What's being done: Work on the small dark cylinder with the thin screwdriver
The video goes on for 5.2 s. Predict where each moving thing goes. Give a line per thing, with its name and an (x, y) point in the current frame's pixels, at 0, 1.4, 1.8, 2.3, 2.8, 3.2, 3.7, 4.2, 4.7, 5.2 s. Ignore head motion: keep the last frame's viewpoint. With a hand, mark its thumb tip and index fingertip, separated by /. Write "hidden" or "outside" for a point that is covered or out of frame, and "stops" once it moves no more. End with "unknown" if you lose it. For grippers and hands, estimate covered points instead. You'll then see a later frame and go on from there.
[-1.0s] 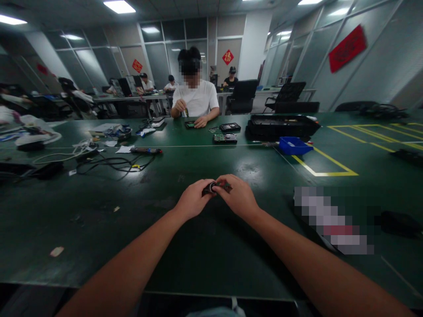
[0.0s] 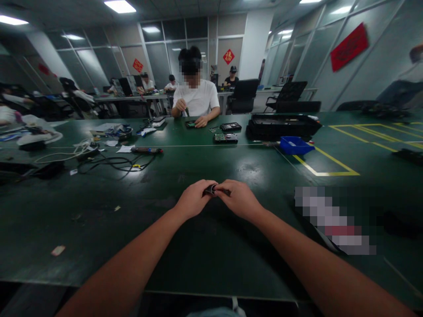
thin red-handled screwdriver: (225, 191) hidden hidden (228, 179) (226, 177) (224, 180) (224, 182) (231, 178) (227, 180) (226, 181)
small round insert cap: (214, 189) (215, 192) (215, 191) (209, 184) (206, 183) (208, 183) (208, 184) (209, 186) (210, 186) (213, 190)
left hand: (214, 194)/(220, 187) (217, 199)/(222, 190) (217, 198)/(222, 189) (211, 190)/(214, 181) (209, 189)/(212, 182) (210, 189)/(212, 181) (210, 190)/(213, 182) stops
right hand: (217, 192)/(212, 193) (219, 195)/(214, 197) (218, 190)/(220, 189) (225, 179)/(219, 177) (233, 172)/(230, 169) (224, 177)/(230, 182) (228, 179)/(224, 175) (242, 166)/(236, 172) (232, 172)/(228, 175) (229, 175)/(227, 173)

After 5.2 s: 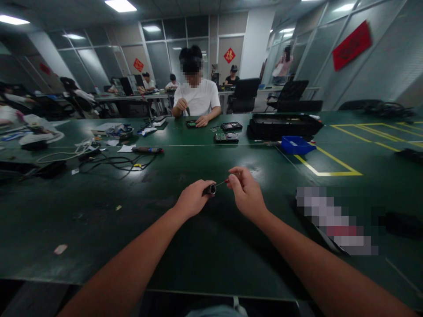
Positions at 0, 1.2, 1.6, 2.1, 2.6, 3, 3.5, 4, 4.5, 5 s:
small round insert cap: (213, 189) (218, 190) (218, 190) (221, 194) (222, 192) (214, 186) (215, 190) (211, 184) stops
right hand: (230, 175)/(229, 173) (235, 171)/(234, 176) (226, 187)/(224, 187) (222, 196)/(222, 193) (225, 192)/(220, 194) (218, 188)/(214, 188) (217, 188)/(218, 185) (226, 179)/(220, 177) (232, 176)/(232, 171) (228, 176)/(235, 182)

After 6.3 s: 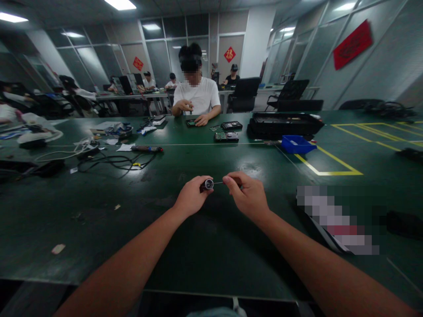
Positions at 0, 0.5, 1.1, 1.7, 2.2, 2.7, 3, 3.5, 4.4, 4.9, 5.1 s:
thin red-handled screwdriver: (224, 182) (225, 179) (229, 177) (224, 181) (225, 179) (226, 176) (232, 178) (226, 177) (232, 177) stops
right hand: (225, 178)/(224, 180) (229, 175)/(226, 172) (239, 167)/(234, 171) (225, 175)/(236, 186) (225, 178)/(225, 176) (231, 173)/(228, 173) (242, 165)/(239, 171) (233, 169)/(231, 173) (241, 165)/(239, 170) (236, 169)/(232, 174) (236, 169)/(234, 175)

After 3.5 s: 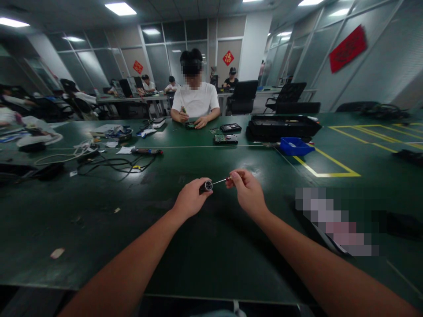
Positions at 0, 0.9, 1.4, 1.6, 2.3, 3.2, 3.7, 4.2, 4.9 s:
small round insert cap: (209, 186) (209, 187) (211, 190) (214, 192) (221, 193) (217, 190) (215, 190) (215, 190) (206, 183)
left hand: (210, 192)/(213, 182) (208, 192)/(212, 181) (210, 194)/(214, 183) (210, 194)/(214, 183) (208, 192)/(212, 181) (211, 193)/(214, 183) (217, 197)/(222, 187) (216, 197)/(222, 187) (209, 190)/(210, 180)
right hand: (233, 172)/(231, 176) (240, 168)/(238, 173) (235, 172)/(232, 176) (236, 171)/(233, 177) (222, 190)/(227, 195) (218, 191)/(218, 192) (218, 189)/(219, 189) (218, 189)/(223, 188) (237, 174)/(234, 170)

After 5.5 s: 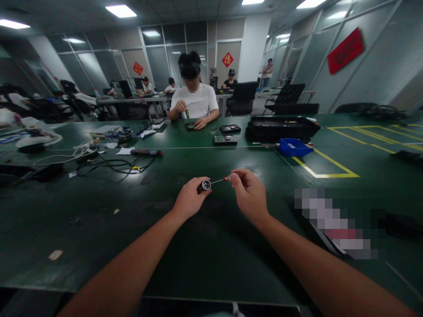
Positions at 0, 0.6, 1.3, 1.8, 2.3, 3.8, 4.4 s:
right hand: (232, 174)/(231, 174) (222, 183)/(233, 190) (226, 181)/(225, 177) (240, 168)/(237, 173) (232, 173)/(229, 175) (229, 176)/(225, 179) (236, 170)/(232, 175)

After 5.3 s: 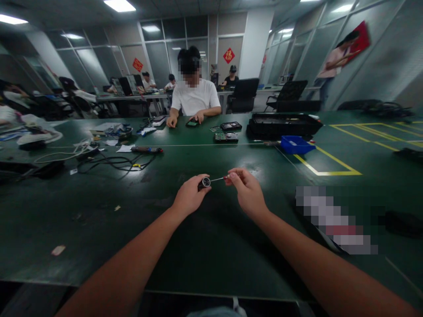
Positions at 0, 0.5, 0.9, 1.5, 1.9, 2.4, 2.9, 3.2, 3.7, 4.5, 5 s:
small round insert cap: (206, 182) (209, 185) (209, 183) (206, 181) (208, 184) (211, 188) (213, 193) (213, 193) (213, 195) (213, 186) (213, 189)
left hand: (209, 188)/(211, 177) (210, 190)/(212, 179) (211, 190)/(212, 178) (209, 187)/(210, 177) (209, 190)/(211, 178) (211, 193)/(213, 181) (210, 192)/(213, 181) (206, 189)/(207, 178) (206, 190)/(207, 179) (214, 193)/(219, 182) (214, 193)/(220, 183)
right hand: (231, 173)/(229, 173) (238, 168)/(234, 172) (230, 172)/(228, 176) (230, 175)/(228, 173) (242, 166)/(238, 172) (233, 172)/(230, 177) (231, 173)/(231, 178) (224, 182)/(221, 184) (214, 194)/(213, 196) (216, 187)/(215, 183) (216, 187)/(217, 187)

